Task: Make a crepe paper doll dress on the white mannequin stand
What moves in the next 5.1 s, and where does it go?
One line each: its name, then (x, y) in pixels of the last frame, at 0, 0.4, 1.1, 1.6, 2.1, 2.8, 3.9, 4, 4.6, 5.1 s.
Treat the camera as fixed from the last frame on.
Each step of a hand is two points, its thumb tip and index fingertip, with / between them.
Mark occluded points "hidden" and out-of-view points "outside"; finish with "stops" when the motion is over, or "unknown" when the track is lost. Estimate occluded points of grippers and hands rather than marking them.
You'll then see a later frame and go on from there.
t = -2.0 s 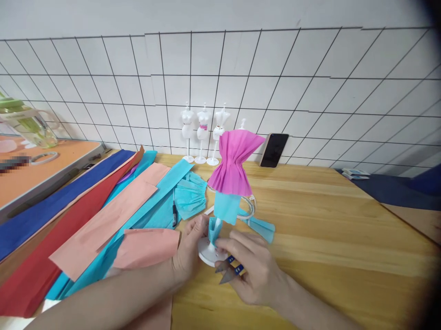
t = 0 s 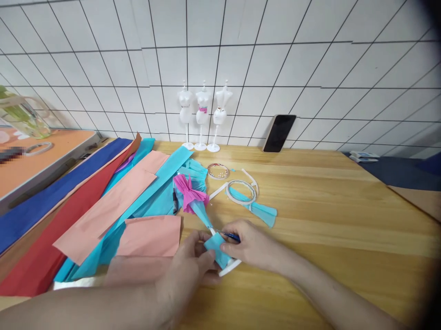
blue thread snips: (231, 237) (230, 232) (234, 228) (233, 234) (230, 234) (224, 235) (223, 235) (223, 235) (222, 236) (224, 239)
small turquoise crepe paper scrap: (218, 250) (226, 250) (224, 256) (224, 253) (221, 255) (225, 260) (223, 262) (223, 262) (222, 263) (220, 260)
left hand: (225, 246)/(217, 243) (231, 249)/(219, 250) (227, 255)/(218, 265) (226, 249)/(220, 261) (225, 259)/(224, 267) (230, 252)/(222, 255) (222, 248)/(212, 271) (222, 248)/(212, 271) (224, 250)/(211, 270) (224, 246)/(215, 266)
right hand: (224, 245)/(233, 249) (231, 240)/(242, 245) (235, 241)/(223, 245) (229, 244)/(233, 252) (228, 242)/(213, 245) (220, 252)/(220, 251) (220, 254)/(220, 250) (221, 254)/(221, 249) (225, 254)/(222, 250) (224, 263)/(223, 253)

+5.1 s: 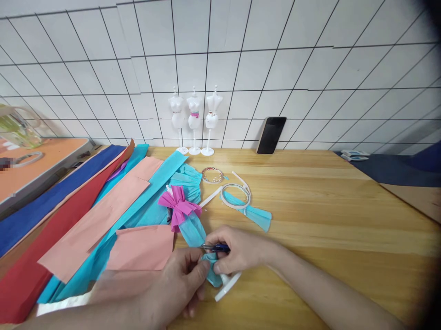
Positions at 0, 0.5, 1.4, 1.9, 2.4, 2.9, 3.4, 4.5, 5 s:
white mannequin with magenta and turquoise dress: (189, 219) (188, 218) (188, 218) (188, 219) (188, 213) (219, 208) (235, 254) (287, 219) (289, 233)
blue thread snips: (218, 247) (218, 246) (220, 244) (220, 241) (222, 242) (244, 249) (274, 306) (316, 271) (344, 317)
small turquoise crepe paper scrap: (213, 270) (212, 273) (210, 275) (212, 291) (202, 308) outside (203, 329) (236, 247) (233, 248)
left hand: (216, 255)/(209, 277) (212, 267)/(202, 279) (209, 265)/(202, 272) (216, 286)/(203, 293) unknown
right hand: (218, 274)/(217, 263) (221, 272)/(219, 261) (220, 269)/(221, 259) (213, 253)/(224, 254) (213, 257)/(225, 255) (231, 264)/(227, 268) (258, 325)/(250, 328) (297, 258)/(306, 272) (330, 313)/(295, 270)

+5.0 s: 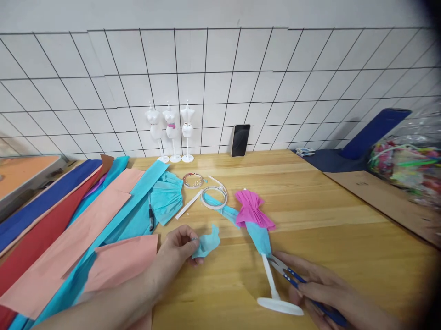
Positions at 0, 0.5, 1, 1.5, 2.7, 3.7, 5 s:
white mannequin with magenta and turquoise dress: (256, 223) (261, 229) (269, 222) (204, 199) (193, 206) (208, 197) (227, 203)
blue thread snips: (302, 286) (297, 281) (292, 276) (219, 256) (208, 264) (214, 247) (222, 236)
small turquoise crepe paper scrap: (207, 243) (209, 264) (205, 263) (176, 296) stops
left hand: (204, 238)/(196, 244) (201, 263)/(208, 265) (184, 260)/(198, 264) (207, 244)/(204, 244) (193, 224)/(195, 233) (192, 233)/(201, 233) (196, 241)/(200, 239)

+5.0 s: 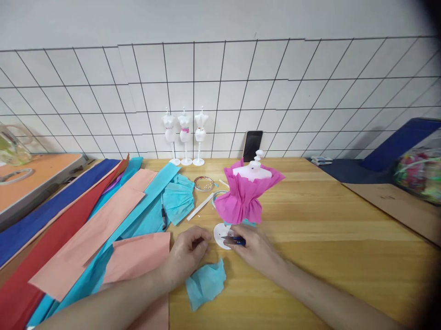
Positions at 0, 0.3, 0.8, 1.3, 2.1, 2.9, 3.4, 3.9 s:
blue thread snips: (234, 240) (249, 263) (249, 258) (241, 258) (250, 255) (245, 251) (261, 221) (265, 216)
small turquoise crepe paper scrap: (206, 284) (207, 278) (216, 263) (212, 262) (220, 263) (219, 247) (220, 267) (249, 269)
left hand: (208, 243)/(212, 241) (201, 273)/(196, 274) (208, 278)/(213, 260) (209, 281)/(202, 280) (215, 279)/(209, 282) (210, 235)/(201, 253) (213, 252)/(205, 266) (239, 246)/(228, 259)
right hand: (228, 240)/(227, 238) (234, 262)/(241, 272) (233, 258)/(239, 265) (227, 263)/(234, 266) (228, 259)/(235, 264) (229, 254)/(233, 257) (249, 218)/(252, 224) (251, 216)/(252, 219)

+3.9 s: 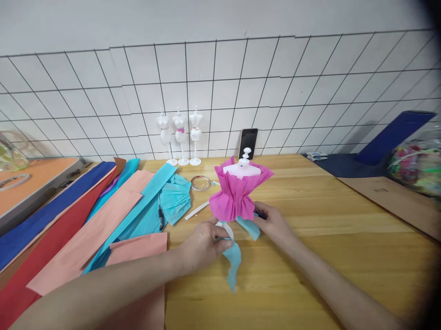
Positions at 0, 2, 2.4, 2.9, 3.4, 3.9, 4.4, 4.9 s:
white mannequin with magenta and turquoise dress: (233, 205) (207, 194) stops
blue thread snips: (259, 213) (274, 221) (263, 209) (258, 227) stops
small turquoise crepe paper scrap: (233, 263) (221, 242) (217, 247) (224, 270) hidden hidden hidden hidden
larger turquoise crepe paper piece: (247, 226) (244, 220) (244, 220) (244, 220) (244, 220) (240, 216) (240, 225) (255, 239)
white tape roll: (213, 200) (213, 200) (213, 200) (213, 200) (223, 208) (225, 200) (224, 201) (224, 197)
left hand: (233, 243)/(223, 256) (211, 226)/(212, 236) (206, 233)/(208, 243) (225, 278)/(219, 289) (240, 251)/(239, 252) (242, 245)/(243, 247) (241, 248)/(241, 249) (253, 269)/(253, 275)
right hand: (246, 213)/(247, 216) (265, 231)/(263, 227) (254, 212)/(249, 205) (252, 210)/(252, 214) (237, 206)/(226, 211) (233, 205)/(226, 208) (231, 204)/(227, 208) (236, 199)/(231, 201)

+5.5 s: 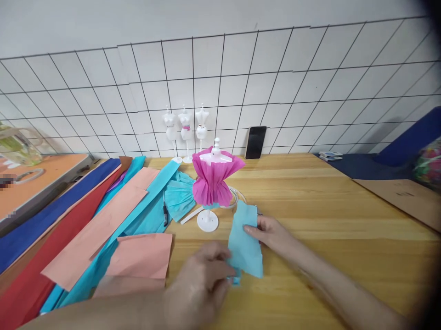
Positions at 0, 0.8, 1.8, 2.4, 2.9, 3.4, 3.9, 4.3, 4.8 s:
small turquoise crepe paper scrap: (236, 276) (186, 243) (204, 264) stops
larger turquoise crepe paper piece: (245, 240) (242, 255) (236, 272) (231, 296) (223, 271) (223, 251) (223, 250) (224, 254) (224, 255)
wide salmon crepe paper sheet: (136, 275) (136, 275) (138, 286) (163, 268) (168, 252) stops
left hand: (226, 277)/(238, 284) (181, 229)/(185, 233) (184, 227)/(191, 218) (171, 222)/(171, 232) (193, 210)/(203, 233) (223, 237)/(224, 242) (214, 234)/(218, 231) (221, 236)/(223, 234) (219, 238)/(219, 242)
right hand: (241, 226)/(243, 234) (239, 247)/(228, 248) (228, 259)/(223, 260) (235, 289)/(205, 283) (220, 257)/(217, 261) (227, 236)/(230, 242) (240, 230)/(233, 231) (228, 235)/(227, 240) (230, 231)/(228, 239)

